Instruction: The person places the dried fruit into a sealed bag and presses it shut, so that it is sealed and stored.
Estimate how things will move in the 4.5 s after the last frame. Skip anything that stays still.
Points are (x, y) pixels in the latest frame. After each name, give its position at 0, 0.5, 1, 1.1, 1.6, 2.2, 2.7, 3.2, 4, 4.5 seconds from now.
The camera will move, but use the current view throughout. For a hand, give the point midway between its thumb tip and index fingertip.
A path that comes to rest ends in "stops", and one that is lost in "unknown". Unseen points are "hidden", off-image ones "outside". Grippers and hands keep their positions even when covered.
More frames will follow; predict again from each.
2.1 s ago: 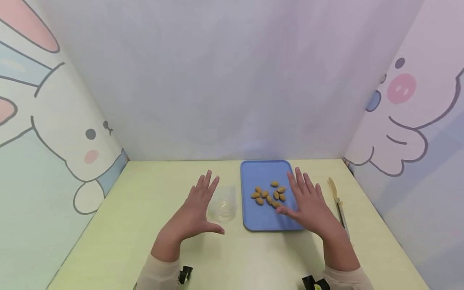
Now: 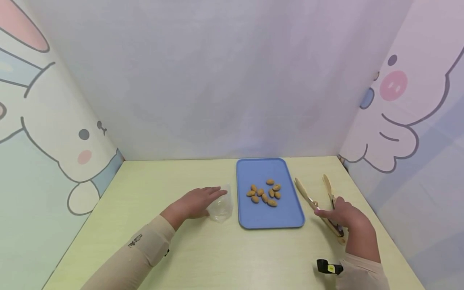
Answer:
clear plastic zip bag: (221, 205) (222, 206) (222, 202) (222, 202) (216, 198) (215, 201) (214, 198) (214, 196) (215, 201) (225, 208)
left hand: (215, 205) (219, 208) (221, 203) (221, 202) (216, 197) (210, 204) (208, 197) (208, 200) (213, 202) (221, 207)

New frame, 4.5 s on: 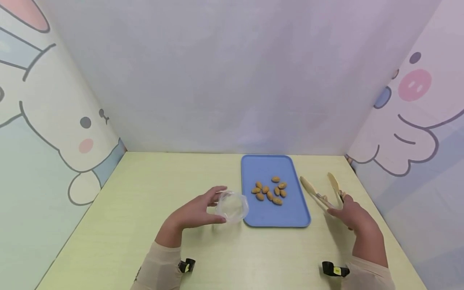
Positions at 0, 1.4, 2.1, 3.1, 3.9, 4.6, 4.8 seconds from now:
clear plastic zip bag: (231, 207) (230, 234) (240, 233) (221, 200) (218, 202) (221, 203) (221, 204)
metal tongs with beige tips: (330, 200) (331, 200) (332, 199) (334, 193) (329, 185) (318, 188) (316, 192)
left hand: (227, 206) (223, 214) (238, 236) (220, 204) (218, 205) (220, 207) (221, 208)
right hand: (340, 206) (342, 206) (342, 206) (344, 200) (335, 191) (324, 197) (322, 200)

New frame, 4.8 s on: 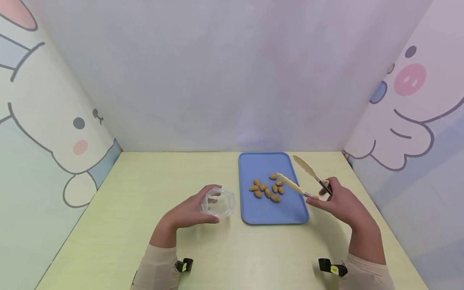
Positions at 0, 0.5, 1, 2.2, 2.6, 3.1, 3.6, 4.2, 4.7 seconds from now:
metal tongs with beige tips: (314, 188) (309, 197) (306, 207) (303, 208) (303, 204) (302, 200) (298, 199) (289, 200) (277, 205)
brown almond: (276, 198) (276, 198) (276, 198) (275, 197) (276, 190) (273, 186) (267, 184) (254, 186) (240, 193)
right hand: (320, 197) (315, 207) (312, 217) (310, 220) (311, 215) (310, 211) (306, 208) (296, 212) (284, 216)

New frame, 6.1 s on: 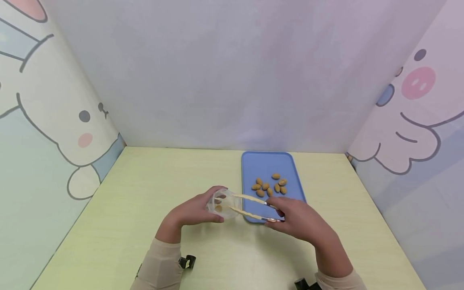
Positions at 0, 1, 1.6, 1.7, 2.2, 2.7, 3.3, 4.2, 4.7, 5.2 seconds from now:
metal tongs with beige tips: (264, 210) (299, 194) (306, 198) (306, 199) stops
right hand: (271, 223) (303, 206) (311, 208) (312, 209) (311, 210) stops

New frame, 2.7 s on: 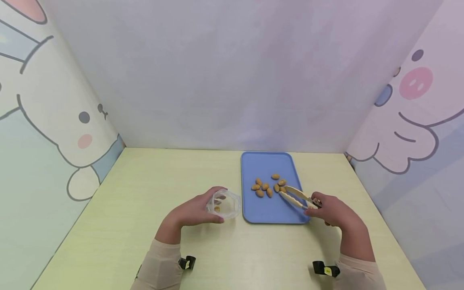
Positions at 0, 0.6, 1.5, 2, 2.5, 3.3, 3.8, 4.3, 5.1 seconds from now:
metal tongs with beige tips: (305, 202) (304, 203) (305, 203) (305, 205) (305, 202) (301, 201) (292, 203) (285, 205) (275, 207)
brown almond: (283, 189) (283, 189) (283, 190) (284, 191) (283, 187) (276, 185) (264, 187) (255, 190) (243, 195)
right hand: (309, 212) (308, 212) (307, 212) (309, 213) (310, 212) (305, 210) (296, 211) (289, 215) (280, 220)

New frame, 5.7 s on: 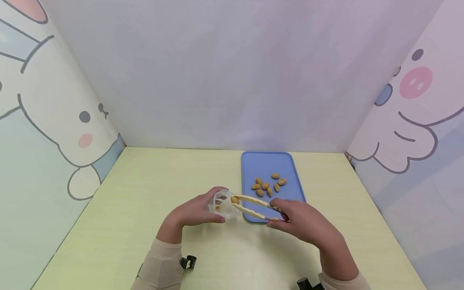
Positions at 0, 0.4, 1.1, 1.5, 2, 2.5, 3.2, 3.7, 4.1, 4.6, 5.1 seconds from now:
metal tongs with beige tips: (266, 210) (262, 212) (261, 210) (269, 205) (275, 202) (282, 198) (295, 194) (296, 196) (294, 199) (293, 202) (294, 203)
brown almond: (235, 200) (231, 202) (222, 207) stops
right hand: (272, 223) (268, 225) (266, 223) (274, 217) (283, 215) (289, 212) (300, 205) (299, 205) (297, 207) (295, 210) (296, 213)

